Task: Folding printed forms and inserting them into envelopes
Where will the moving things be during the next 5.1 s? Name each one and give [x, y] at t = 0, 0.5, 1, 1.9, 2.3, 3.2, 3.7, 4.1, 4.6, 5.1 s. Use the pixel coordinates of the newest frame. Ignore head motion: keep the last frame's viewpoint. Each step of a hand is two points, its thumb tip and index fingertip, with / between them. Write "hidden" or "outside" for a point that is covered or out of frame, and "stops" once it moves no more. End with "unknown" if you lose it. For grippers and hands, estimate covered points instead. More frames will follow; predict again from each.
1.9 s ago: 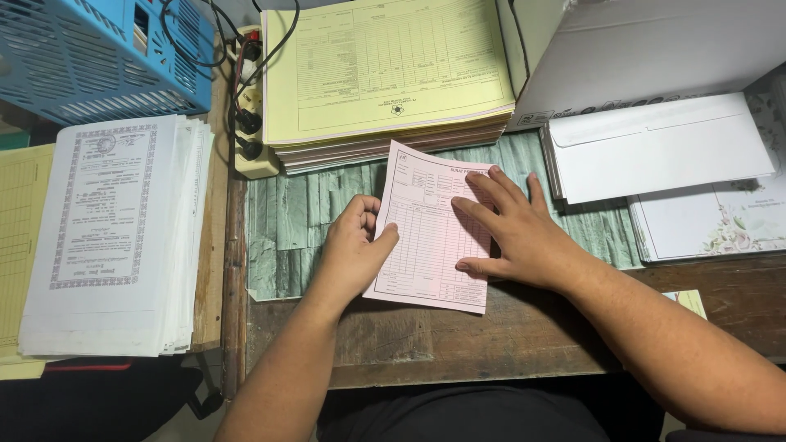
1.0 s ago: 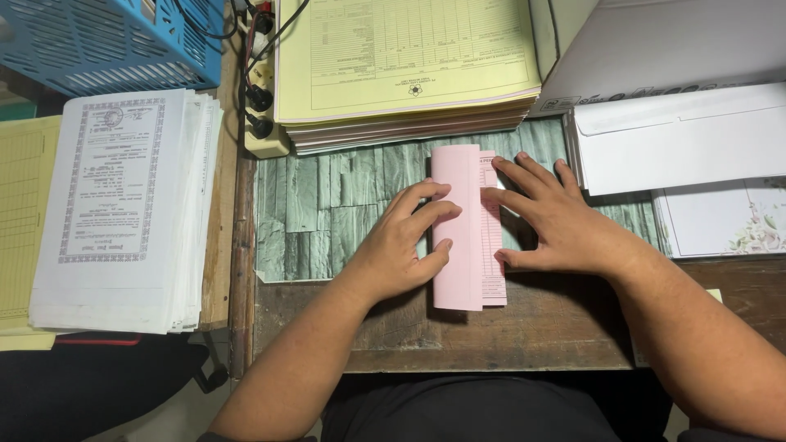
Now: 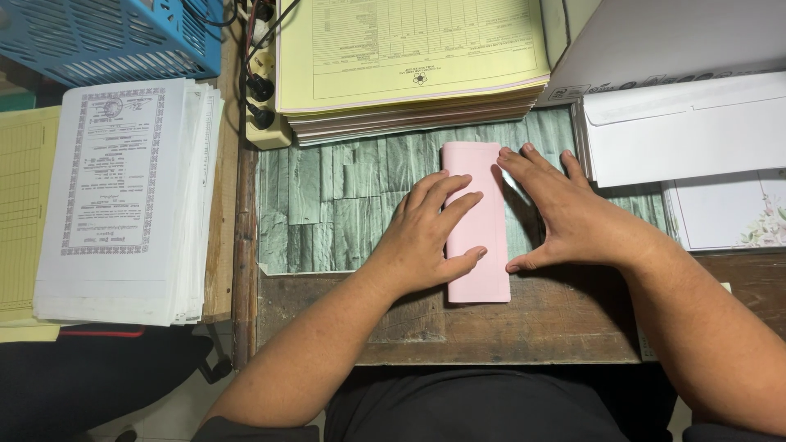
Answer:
left hand: [478, 254]/[479, 198] [478, 254]/[482, 208] [478, 253]/[484, 208] [481, 253]/[483, 205] [480, 253]/[482, 204] [480, 254]/[482, 204] [481, 255]/[482, 204] [485, 235]/[450, 158] [476, 275]/[449, 187] [450, 398]/[454, 294]
right hand: [505, 280]/[499, 159] [502, 280]/[495, 177] [505, 273]/[489, 177] [509, 278]/[490, 179] [509, 279]/[491, 176] [509, 279]/[490, 178] [493, 278]/[486, 168] [492, 278]/[486, 169] stops

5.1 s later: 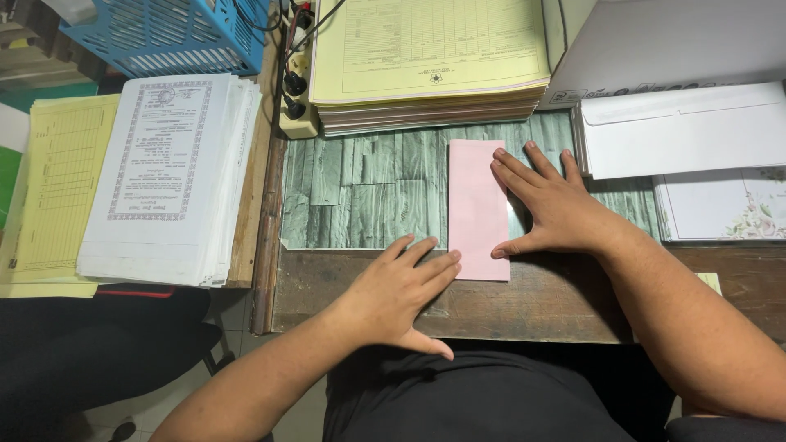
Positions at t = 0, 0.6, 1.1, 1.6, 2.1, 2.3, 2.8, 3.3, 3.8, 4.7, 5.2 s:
pink printed form: [479, 210] [472, 211] [485, 199] [494, 189] [477, 180] [481, 178] [497, 185] [494, 226] stops
white envelope: [688, 130] [688, 130] [688, 130] [688, 130] [688, 130] [689, 134] [624, 135] [490, 188] [475, 193] [477, 184] [484, 199]
left hand: [449, 358]/[457, 266] [544, 247]/[504, 156] [503, 252]/[467, 172] [498, 253]/[466, 176] [492, 237]/[477, 177] [491, 233]/[475, 178] [502, 242]/[487, 187] [487, 222]/[488, 185] [490, 196]/[470, 186] [454, 180]/[441, 152] [505, 244]/[434, 134]
right hand: [488, 260]/[494, 165] [497, 255]/[495, 165] [490, 258]/[494, 165] [502, 218]/[500, 166] [651, 193]/[644, 148] [657, 187]/[652, 159] [619, 144]/[626, 142] [483, 228]/[471, 210] [502, 220]/[504, 166] [500, 200]/[506, 171] [493, 201]/[508, 189]

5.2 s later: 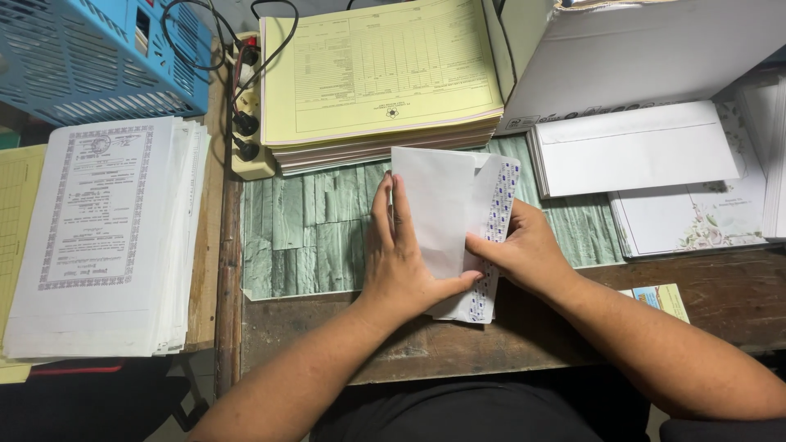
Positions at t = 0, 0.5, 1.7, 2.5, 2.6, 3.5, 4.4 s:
pink printed form: [463, 307] [463, 307] [468, 268] [572, 193] [566, 197] [494, 215] [478, 223]
white envelope: [452, 233] [447, 233] [415, 217] stops
left hand: [477, 281]/[395, 177] [432, 260]/[384, 165] [409, 236]/[389, 168] [419, 225]/[360, 158] [421, 225]/[359, 159] [426, 239]/[363, 165] [431, 242]/[374, 165]
right hand: [461, 236]/[475, 222] [470, 234]/[470, 223] [469, 267]/[465, 234] [646, 150]/[523, 133] [668, 150]/[523, 137] [514, 204]/[509, 180] [498, 214]/[492, 198]

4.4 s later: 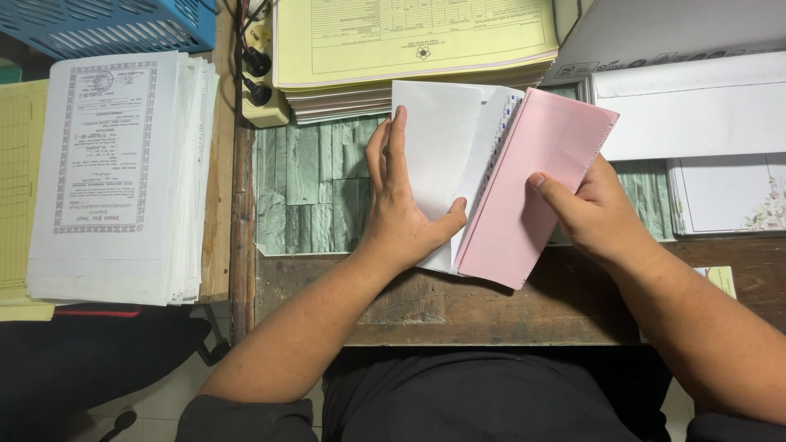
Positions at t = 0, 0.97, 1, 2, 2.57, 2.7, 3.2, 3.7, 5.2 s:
pink printed form: [534, 188] [524, 193] [524, 193] [523, 198] [523, 198] [522, 199] [515, 207] [503, 189] hidden
white envelope: [445, 176] [446, 176] [445, 176] [449, 181] [453, 178] [452, 177] [460, 183] [447, 177] [489, 199]
left hand: [459, 204]/[400, 113] [464, 208]/[403, 115] [465, 208]/[402, 115] [470, 219]/[396, 115] [472, 220]/[400, 120] [472, 220]/[400, 119] [482, 229]/[415, 121] [489, 228]/[401, 116] [477, 211]/[453, 135]
right hand: [538, 176]/[531, 158] [524, 179]/[515, 163] [524, 180]/[516, 165] [523, 186]/[518, 179] [523, 184]/[519, 184] [521, 184]/[518, 182] [506, 199]/[503, 190] [505, 208]/[494, 198] [513, 194]/[486, 209]

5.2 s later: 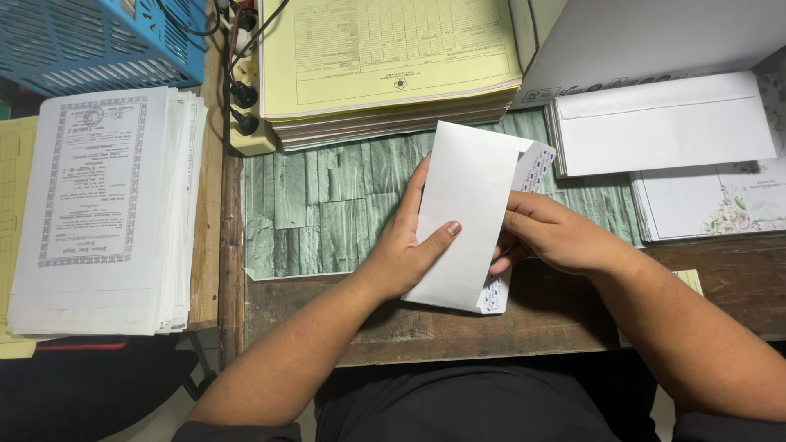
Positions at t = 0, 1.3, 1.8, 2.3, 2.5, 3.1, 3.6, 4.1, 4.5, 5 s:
white envelope: [469, 216] [429, 208] [271, 226] stops
left hand: [458, 228]/[432, 158] [450, 257]/[421, 172] [341, 269]/[282, 228] [327, 285]/[282, 249] [323, 282]/[279, 248] stops
right hand: [491, 211]/[468, 225] [482, 247]/[442, 214] [485, 236]/[447, 212] [497, 222]/[484, 226] [502, 219]/[492, 226] [488, 226]/[489, 223] [488, 226]/[490, 222] [487, 231]/[488, 226] stops

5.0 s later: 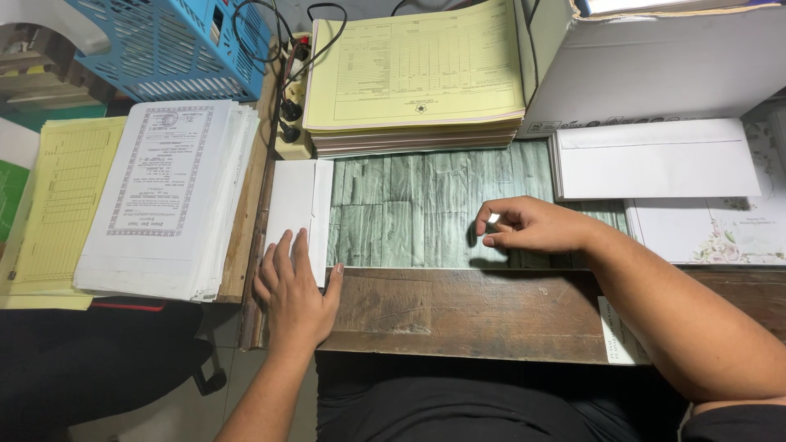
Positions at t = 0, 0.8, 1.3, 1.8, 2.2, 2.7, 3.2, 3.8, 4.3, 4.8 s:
yellow printed form: [414, 69] [414, 69] [414, 69] [414, 69] [414, 69] [416, 68] [419, 77] [434, 149] [445, 217] [442, 212]
left hand: [339, 267]/[305, 236] [339, 267]/[301, 231] [339, 268]/[297, 233] [328, 264]/[304, 231] [348, 253]/[315, 219] [395, 135]/[416, 106] [411, 128]/[416, 127] [432, 210]/[434, 208] [439, 278]/[443, 235] [441, 267]/[443, 218]
right hand: [485, 243]/[483, 238] [486, 243]/[478, 240] [486, 244]/[477, 240] [489, 245]/[480, 240] [486, 252]/[477, 247] [493, 255]/[485, 250] [492, 250]/[489, 245] [569, 152]/[541, 149] [533, 214]/[544, 164] [539, 184]/[541, 148]

